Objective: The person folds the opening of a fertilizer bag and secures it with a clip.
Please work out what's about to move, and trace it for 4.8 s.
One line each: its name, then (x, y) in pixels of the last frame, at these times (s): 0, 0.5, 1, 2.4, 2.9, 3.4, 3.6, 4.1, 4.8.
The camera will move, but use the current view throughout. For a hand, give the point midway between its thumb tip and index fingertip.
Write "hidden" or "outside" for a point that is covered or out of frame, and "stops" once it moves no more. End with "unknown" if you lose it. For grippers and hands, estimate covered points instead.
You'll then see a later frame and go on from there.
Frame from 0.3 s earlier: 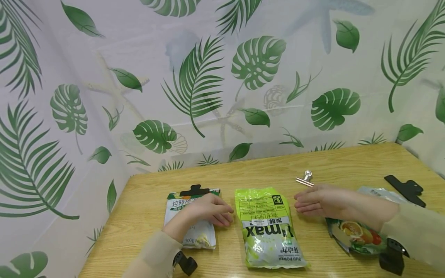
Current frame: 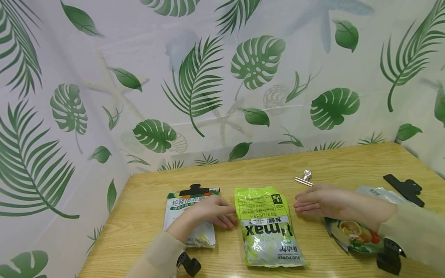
left hand: (242, 207) (244, 206) (248, 205) (252, 212) (252, 211) (253, 212) (253, 211) (252, 211) (245, 206)
right hand: (299, 194) (294, 202) (290, 204) (289, 208) (288, 207) (289, 207) (288, 206) (290, 204) (285, 200)

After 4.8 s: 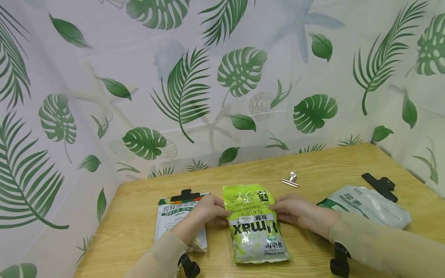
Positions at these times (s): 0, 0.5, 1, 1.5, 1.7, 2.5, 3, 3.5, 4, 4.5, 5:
lime green fertilizer bag: (254, 225) (252, 217) (249, 208) (248, 202) (247, 200) (248, 194) stops
left hand: (234, 207) (231, 199) (228, 192) (229, 189) (229, 189) (233, 185) stops
right hand: (272, 201) (271, 195) (268, 188) (269, 183) (270, 182) (273, 177) (274, 175) (273, 173) (269, 179) (269, 179) (271, 176)

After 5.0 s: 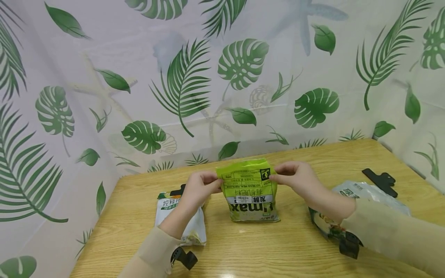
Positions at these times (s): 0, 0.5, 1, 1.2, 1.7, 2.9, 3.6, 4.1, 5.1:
left hand: (231, 177) (230, 177) (228, 172) (227, 170) (229, 171) (234, 179) (234, 180) (239, 177) (240, 176)
right hand: (271, 172) (272, 169) (272, 167) (272, 169) (271, 170) (268, 170) (266, 177) (266, 179) (264, 175)

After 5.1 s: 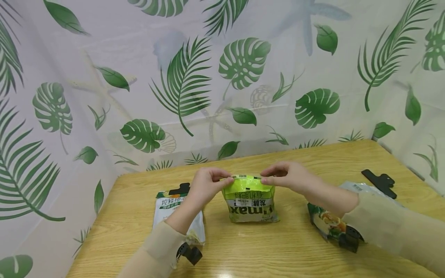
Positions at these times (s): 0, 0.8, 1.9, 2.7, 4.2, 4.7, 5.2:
right hand: (264, 175) (260, 175) (263, 177) (262, 180) (264, 179) (269, 169) (274, 157)

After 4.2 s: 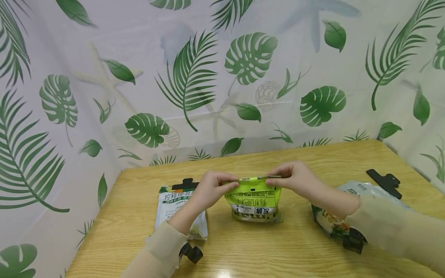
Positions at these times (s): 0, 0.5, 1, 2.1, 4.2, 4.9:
right hand: (267, 177) (274, 166) (279, 154) (291, 145) (296, 163) (295, 167)

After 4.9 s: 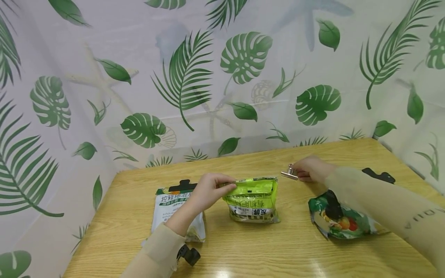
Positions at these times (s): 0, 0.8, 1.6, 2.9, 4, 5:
silver metal clip: (290, 172) (287, 161) (282, 160) (277, 158) (270, 157) (260, 161)
right hand: (290, 165) (290, 157) (286, 153) (280, 152) (271, 151) (263, 154)

